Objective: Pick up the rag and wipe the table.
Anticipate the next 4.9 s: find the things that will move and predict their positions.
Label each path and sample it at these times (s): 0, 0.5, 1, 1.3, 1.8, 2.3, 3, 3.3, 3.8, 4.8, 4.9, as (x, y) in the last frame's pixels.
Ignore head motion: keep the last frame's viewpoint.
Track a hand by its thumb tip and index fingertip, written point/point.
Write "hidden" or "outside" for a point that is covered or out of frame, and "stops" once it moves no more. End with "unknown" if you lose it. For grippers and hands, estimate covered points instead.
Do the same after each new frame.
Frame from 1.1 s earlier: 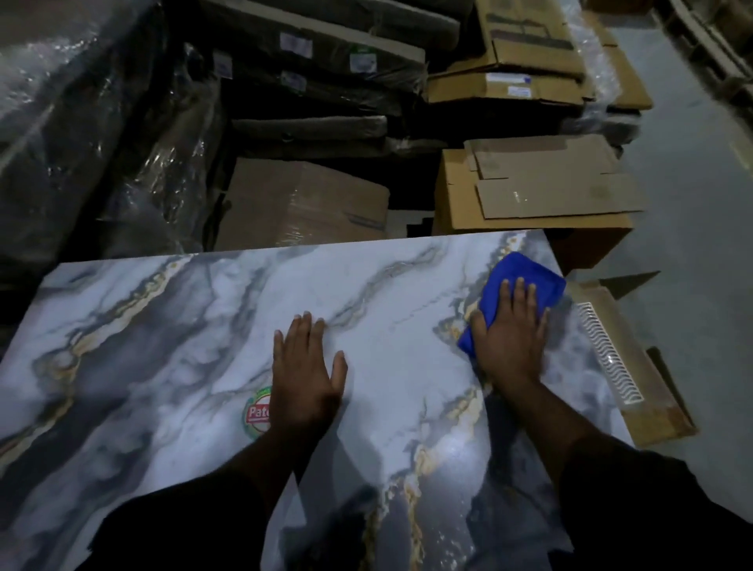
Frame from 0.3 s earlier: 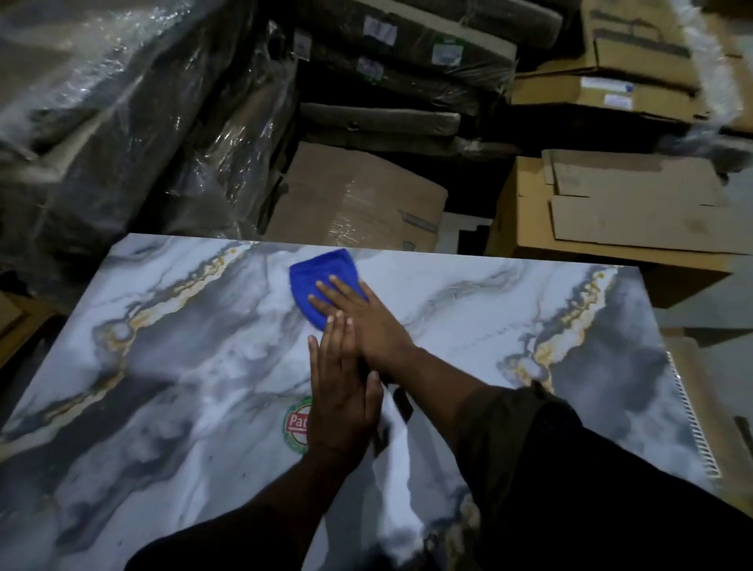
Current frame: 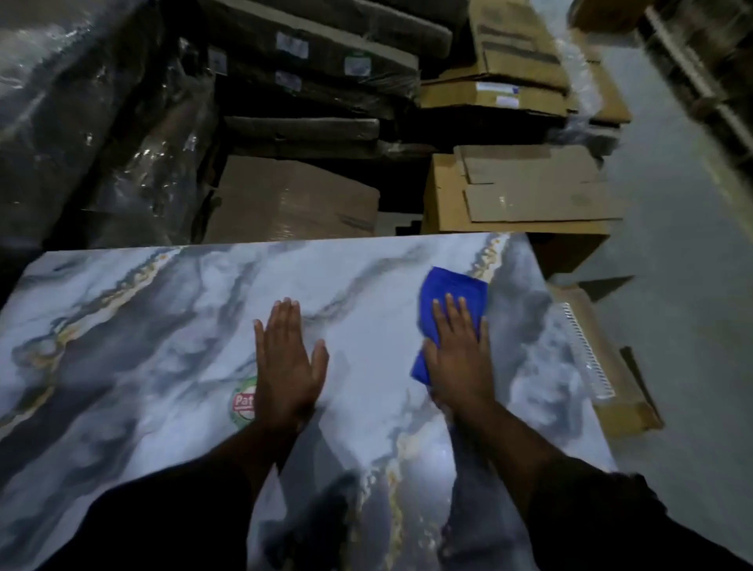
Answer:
blue cloth rag: (451, 318) (618, 550) outside outside outside outside outside outside outside outside outside
left hand: (316, 341)/(293, 306) (446, 499)/(433, 452) outside outside outside outside outside outside outside outside outside
right hand: (431, 345)/(438, 309) outside/(600, 530) outside outside outside outside outside outside outside outside outside

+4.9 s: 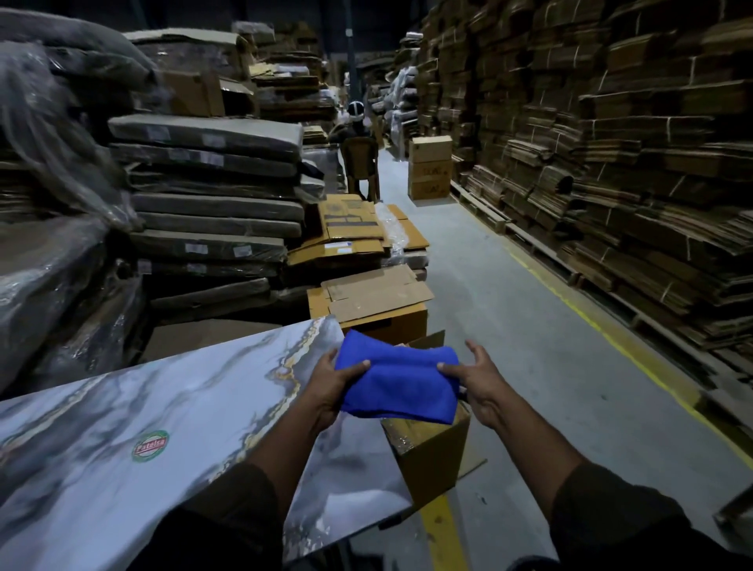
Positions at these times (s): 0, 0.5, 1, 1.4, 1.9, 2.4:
blue cloth rag: (398, 379) (412, 367) (413, 378) (407, 374) (423, 356) (405, 360)
left hand: (373, 358)/(347, 348) (386, 355)/(372, 350) (399, 354)/(413, 370) (410, 376)/(405, 377) (411, 343)/(417, 352) (403, 364)/(411, 369)
right hand: (436, 368)/(462, 340) (436, 363)/(444, 355) (418, 378)/(427, 374) (400, 388)/(412, 359) (427, 364)/(420, 354) (406, 381)/(407, 365)

